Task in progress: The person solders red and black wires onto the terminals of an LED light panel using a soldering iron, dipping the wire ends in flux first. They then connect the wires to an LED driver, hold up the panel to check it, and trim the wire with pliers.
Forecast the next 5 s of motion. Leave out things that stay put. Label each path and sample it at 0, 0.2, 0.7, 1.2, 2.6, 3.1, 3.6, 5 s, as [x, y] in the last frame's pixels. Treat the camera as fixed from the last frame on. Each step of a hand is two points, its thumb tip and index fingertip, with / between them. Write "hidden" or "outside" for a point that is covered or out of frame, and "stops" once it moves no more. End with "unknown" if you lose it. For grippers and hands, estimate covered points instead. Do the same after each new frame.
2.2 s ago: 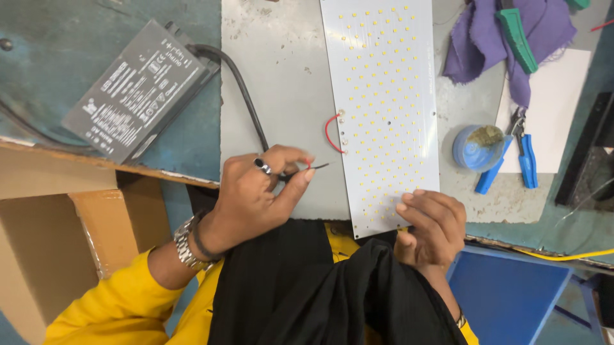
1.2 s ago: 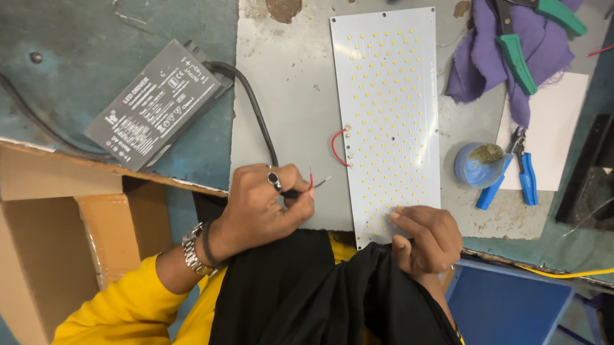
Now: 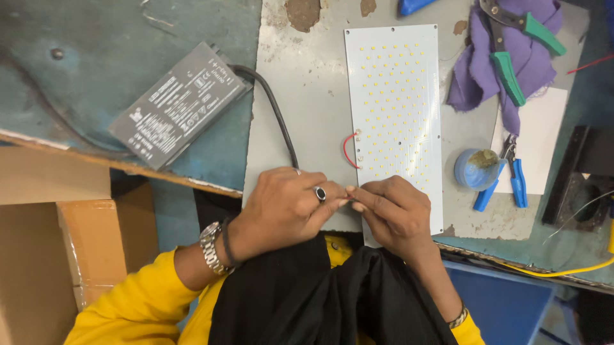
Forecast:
left hand: [343, 203]/[338, 198] [342, 206]/[335, 204] [335, 212]/[322, 208] [331, 209]/[314, 207] [311, 191]/[299, 190] [314, 190]/[300, 190] [320, 203]/[310, 200] [326, 204]/[316, 207]
right hand: [352, 204]/[352, 189] [354, 207]/[357, 196] [349, 214]/[352, 205] [349, 213]/[355, 207] [356, 193]/[365, 201] [360, 189]/[367, 195] [505, 231]/[480, 233] [413, 211]/[415, 221]

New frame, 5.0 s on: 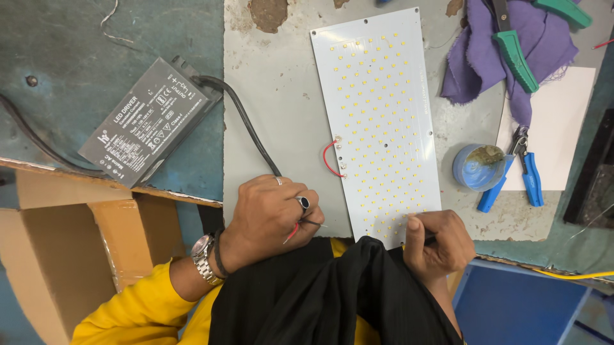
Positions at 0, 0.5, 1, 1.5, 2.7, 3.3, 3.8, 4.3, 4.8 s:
white rectangular LED panel: [379, 129] [379, 129] [379, 129] [379, 136] [564, 189] [569, 211] [565, 205] [558, 204] [572, 206]
black LED driver cable with red and black wire ends: [249, 127] [251, 126] [256, 128] [254, 126] [250, 166] stops
left hand: [314, 207]/[302, 212] [316, 204]/[305, 206] [308, 199]/[305, 200] [305, 196]/[295, 197] [506, 246]/[503, 255] [498, 235]/[502, 244] [497, 232]/[502, 240] [483, 198]/[507, 227] [475, 179]/[524, 210]
right hand: [412, 211]/[415, 221] [415, 206]/[417, 218] [411, 204]/[416, 214] [355, 241]/[369, 209] outside [580, 339]/outside [573, 327]/outside [571, 324]/outside [577, 325]/outside

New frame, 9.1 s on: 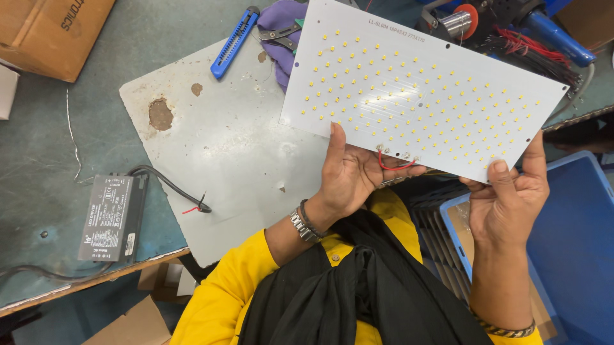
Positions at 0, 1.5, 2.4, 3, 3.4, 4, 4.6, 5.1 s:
white rectangular LED panel: [420, 91] [423, 95] [421, 94] [357, 89] [255, 144] [268, 142] [274, 142] [274, 142]
blue-handled soldering iron: [555, 36] [555, 36] [555, 36] [555, 36] hidden hidden hidden [568, 24]
left hand: [330, 124]/[404, 124] [375, 160]/[397, 147] [389, 159]/[396, 142] [350, 150]/[351, 133] [268, 186]/[254, 157] [263, 182]/[224, 147] [303, 220]/[279, 181] [302, 199]/[257, 153]
right hand: [495, 156]/[526, 123] [495, 159]/[532, 126] [490, 159]/[529, 126] [436, 161]/[451, 131] [367, 172]/[394, 118] [328, 228]/[317, 188] [502, 102]/[494, 103] [593, 12]/[560, 37]

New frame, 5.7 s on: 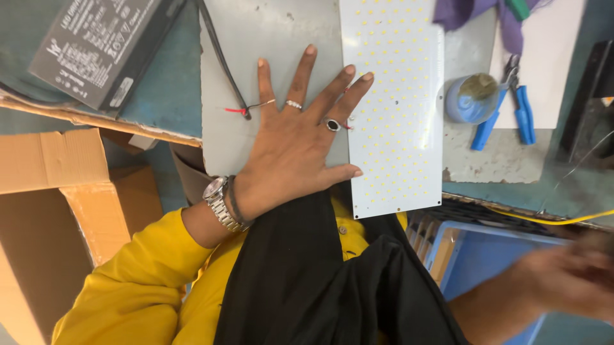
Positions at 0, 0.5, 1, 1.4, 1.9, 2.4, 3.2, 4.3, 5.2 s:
white rectangular LED panel: [393, 96] [393, 96] [393, 96] [393, 96] [393, 96] [394, 108] [398, 120] stops
blue-handled soldering iron: [609, 174] [464, 187] [473, 195] [463, 195] [453, 192] [489, 150] [519, 140] [553, 209] [558, 253]
left hand: [359, 174]/[367, 77] [360, 175]/[373, 77] [363, 176]/[374, 78] [362, 178]/[373, 78] [360, 176]/[370, 78] [348, 182]/[374, 82] [344, 184]/[376, 84] [342, 189]/[359, 127] [360, 187]/[362, 114]
right hand: outside [471, 197]/[494, 182] [483, 207]/[508, 199] [476, 208]/[502, 199] [465, 206]/[489, 193] [513, 148]/[507, 143] [547, 135]/[539, 133] [580, 218]/[569, 207] [575, 271]/[558, 253]

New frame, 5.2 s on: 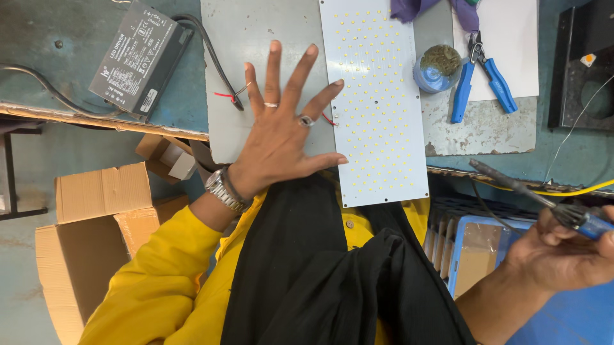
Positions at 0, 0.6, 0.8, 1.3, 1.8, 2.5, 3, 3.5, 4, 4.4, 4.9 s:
blue-handled soldering iron: [580, 218] [452, 152] [443, 137] [446, 131] [527, 146] [552, 141] [567, 111] outside outside hidden hidden
blue-handled cutting pliers: [478, 79] [478, 79] [478, 79] [478, 79] [478, 79] [478, 79] [478, 79] [478, 79] [478, 79] [478, 79] [556, 88]
left hand: [348, 161]/[338, 92] [343, 153]/[329, 88] [354, 154]/[335, 63] [357, 157]/[336, 60] [357, 158]/[340, 65] [290, 170]/[269, 172] [255, 95]/[256, 72] [251, 99]/[251, 91] [259, 98]/[260, 94] [280, 108]/[284, 100] [295, 98]/[297, 96]
right hand: [611, 242]/[587, 224] [473, 153]/[473, 139] [454, 134]/[460, 129] [473, 130]/[473, 123] [556, 156]/[541, 146] [589, 160]/[563, 140] [599, 183]/[564, 180] outside outside [455, 106]/[492, 62] [550, 108]/[588, 55]

